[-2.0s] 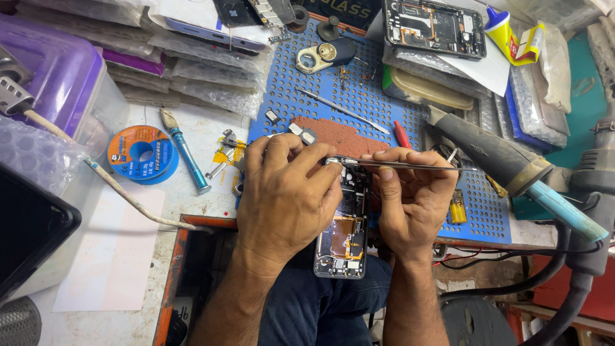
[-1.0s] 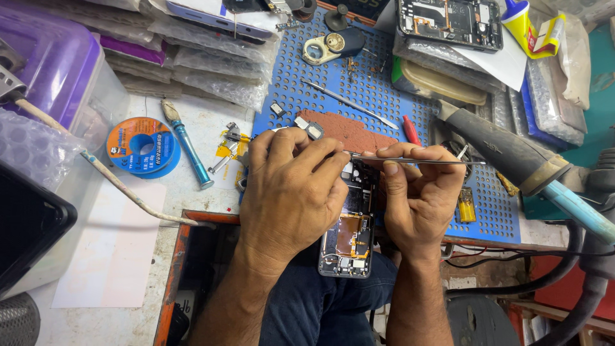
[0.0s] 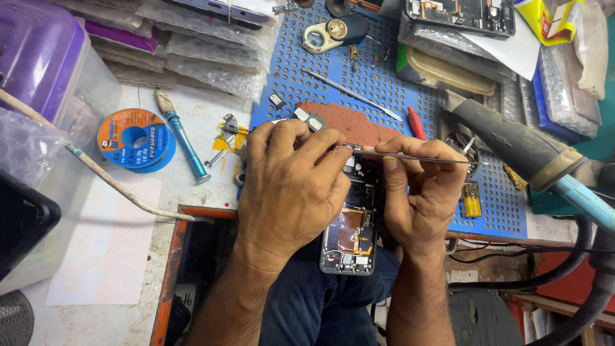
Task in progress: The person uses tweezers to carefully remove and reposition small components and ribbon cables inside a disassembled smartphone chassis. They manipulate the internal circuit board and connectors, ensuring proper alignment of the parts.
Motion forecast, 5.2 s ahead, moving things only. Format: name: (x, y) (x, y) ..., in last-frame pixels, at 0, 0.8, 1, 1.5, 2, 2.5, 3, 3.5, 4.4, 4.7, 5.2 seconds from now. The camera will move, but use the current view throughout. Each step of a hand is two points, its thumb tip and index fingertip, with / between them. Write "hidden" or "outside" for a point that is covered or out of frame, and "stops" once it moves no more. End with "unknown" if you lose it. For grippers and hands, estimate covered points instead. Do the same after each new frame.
metal tweezers: (419, 159) (418, 156) (419, 155) (419, 156) (419, 157) (439, 165) (455, 161) (430, 151) (471, 166) (542, 216) (403, 252)
left hand: (342, 168)/(345, 151) (340, 166)/(345, 147) (338, 167)/(345, 145) (340, 165)/(344, 144) (340, 166)/(346, 143) (340, 167)/(349, 142) (346, 168)/(355, 146) (340, 162)/(350, 140) (339, 164)/(349, 139) (344, 164)/(354, 140) (346, 167)/(374, 140)
right hand: (389, 160)/(418, 150) (391, 157)/(422, 149) (391, 155)/(423, 149) (391, 158)/(420, 150) (391, 159)/(420, 149) (408, 158)/(444, 156) (426, 155)/(460, 152) (396, 155)/(424, 143) (437, 158)/(475, 150) (487, 215)/(511, 209) (369, 257)/(370, 228)

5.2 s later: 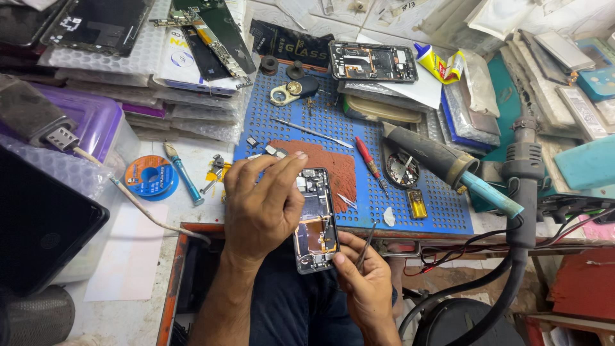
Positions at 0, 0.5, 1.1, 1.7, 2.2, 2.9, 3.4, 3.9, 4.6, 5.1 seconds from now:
open smartphone chassis: (314, 221) (316, 243) (297, 271) (277, 265) (265, 261) (253, 260) (251, 256) (238, 260) (230, 261) (240, 263)
metal tweezers: (364, 250) (372, 288) (356, 301) (366, 291) (353, 298) (359, 265) (312, 177) (278, 195) stops
left hand: (292, 178)/(301, 156) (271, 238)/(249, 238) (297, 266)/(302, 236) (231, 247)/(288, 220) (218, 248)/(275, 216) (206, 257)/(256, 212) (203, 253)/(252, 209) (193, 266)/(234, 212) (179, 270)/(223, 213) (186, 263)/(239, 211)
right hand: (338, 257)/(338, 235) (346, 282)/(342, 256) (327, 305)/(327, 276) (364, 284)/(351, 269) (343, 300)/(338, 283) (368, 272)/(362, 247) (332, 173)/(332, 162) (311, 182)/(311, 166) (309, 175)/(309, 159) (325, 181)/(326, 169)

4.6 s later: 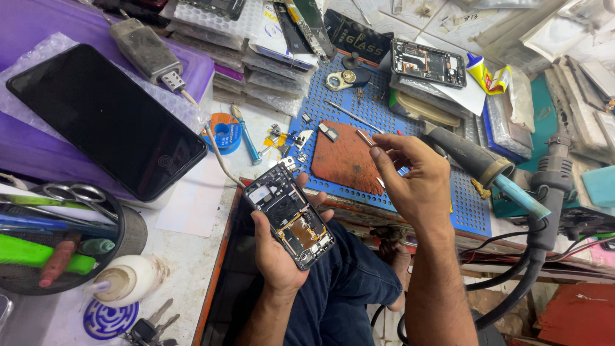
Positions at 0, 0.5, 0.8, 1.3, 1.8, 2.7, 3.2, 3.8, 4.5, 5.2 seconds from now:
open smartphone chassis: (289, 216) (299, 220) (301, 219) (300, 219) (302, 220) (308, 224) (310, 225) (315, 225) (321, 225) (325, 230)
L-shaped circuit board with yellow tape: (301, 23) (301, 23) (301, 23) (301, 23) (295, 21) (385, 205) (381, 212) (376, 214) (380, 217) (391, 229)
left hand: (249, 214)/(285, 175) (255, 210)/(301, 175) (258, 211)/(302, 177) (261, 207)/(306, 177) (277, 212)/(304, 179) (324, 232)/(296, 188) (343, 240)/(270, 184) (337, 236)/(292, 185) (343, 241)/(341, 230) (344, 246)/(342, 236)
right hand: (375, 150)/(378, 137) (386, 159)/(388, 149) (387, 158)/(390, 146) (336, 36)/(337, 39) (312, 39)/(322, 38) (396, 237)/(397, 239) (388, 245)/(391, 244) (383, 247)/(385, 245) (392, 250)/(389, 251) (381, 250)/(384, 235)

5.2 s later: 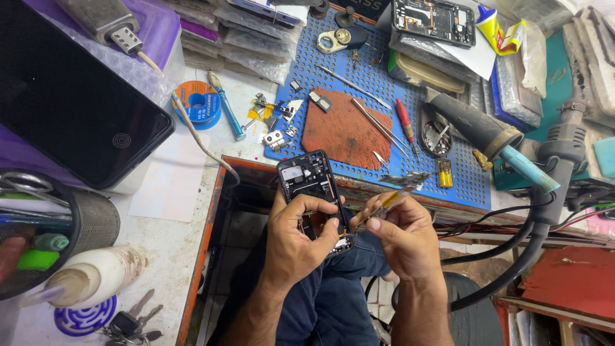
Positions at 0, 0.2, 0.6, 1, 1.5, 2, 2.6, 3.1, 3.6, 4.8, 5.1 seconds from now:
L-shaped circuit board with yellow tape: (386, 202) (377, 188) (354, 202) (343, 196) (351, 203) (354, 187) (346, 192) (343, 201) (344, 201) (346, 196) (343, 195)
right hand: (374, 224)/(379, 208) (366, 216)/(372, 198) (352, 229)/(356, 212) (349, 227)/(348, 208) (349, 234)/(352, 212) (352, 219)/(370, 159) (351, 228)/(354, 178) (348, 232)/(350, 187) (347, 233)/(349, 206) stops

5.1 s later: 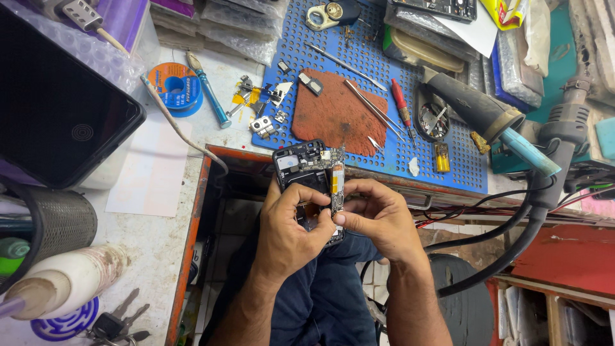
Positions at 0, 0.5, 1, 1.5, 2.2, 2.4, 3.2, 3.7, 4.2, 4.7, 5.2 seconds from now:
open smartphone chassis: (308, 195) (307, 195) (309, 195) (307, 195) (306, 194) (309, 195) (308, 196) (309, 196) (309, 198) (316, 201) (319, 203)
metal tweezers: (374, 109) (374, 109) (374, 109) (374, 109) (374, 109) (374, 109) (369, 198) (362, 203) (397, 191) (372, 153) (377, 151)
L-shaped circuit board with yellow tape: (337, 183) (334, 180) (339, 181) (333, 183) (326, 179) (327, 179) (327, 180) (328, 180) (330, 183) (337, 189) (339, 192)
left hand: (330, 211)/(322, 201) (329, 211)/(321, 197) (328, 211)/(323, 198) (328, 211)/(322, 197) (326, 212)/(320, 194) (328, 213)/(323, 194) (326, 212)/(321, 196) (327, 213)/(322, 197) (329, 216)/(324, 200) (334, 222)/(336, 206) (334, 224)/(338, 209)
right hand: (340, 218)/(342, 190) (338, 216)/(339, 189) (338, 216)/(343, 190) (336, 219)/(338, 189) (389, 172)/(394, 156) (394, 128)/(401, 111) (361, 217)/(356, 193) (353, 222)/(350, 198) (390, 190)/(381, 180) (342, 168)/(336, 143) (344, 172)/(342, 152)

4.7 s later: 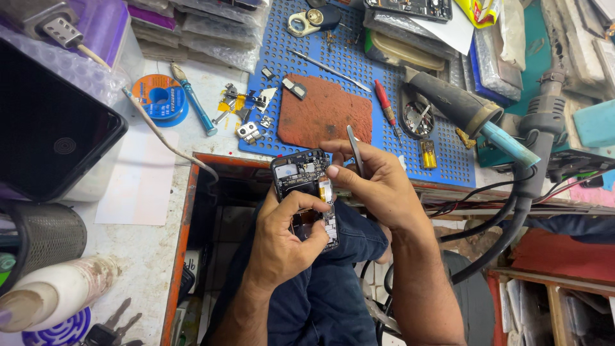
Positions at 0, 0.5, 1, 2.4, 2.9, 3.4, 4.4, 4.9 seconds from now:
metal tweezers: (357, 154) (361, 151) (360, 152) (348, 160) (347, 161) (345, 163) (344, 166) (340, 166)
L-shaped circuit board with yellow tape: (325, 190) (327, 193) (327, 193) (325, 199) (324, 198) (324, 200) stops
left hand: (323, 222)/(324, 207) (324, 225)/(326, 209) (324, 222)/(320, 206) (320, 219)/(322, 193) (321, 220)/(315, 197) stops
right hand: (329, 170)/(323, 146) (331, 174)/(329, 154) (331, 176)/(328, 156) (323, 181)/(319, 161) (325, 183)/(320, 162) (324, 185)/(320, 162) (323, 186)/(318, 165) (320, 185)/(314, 165)

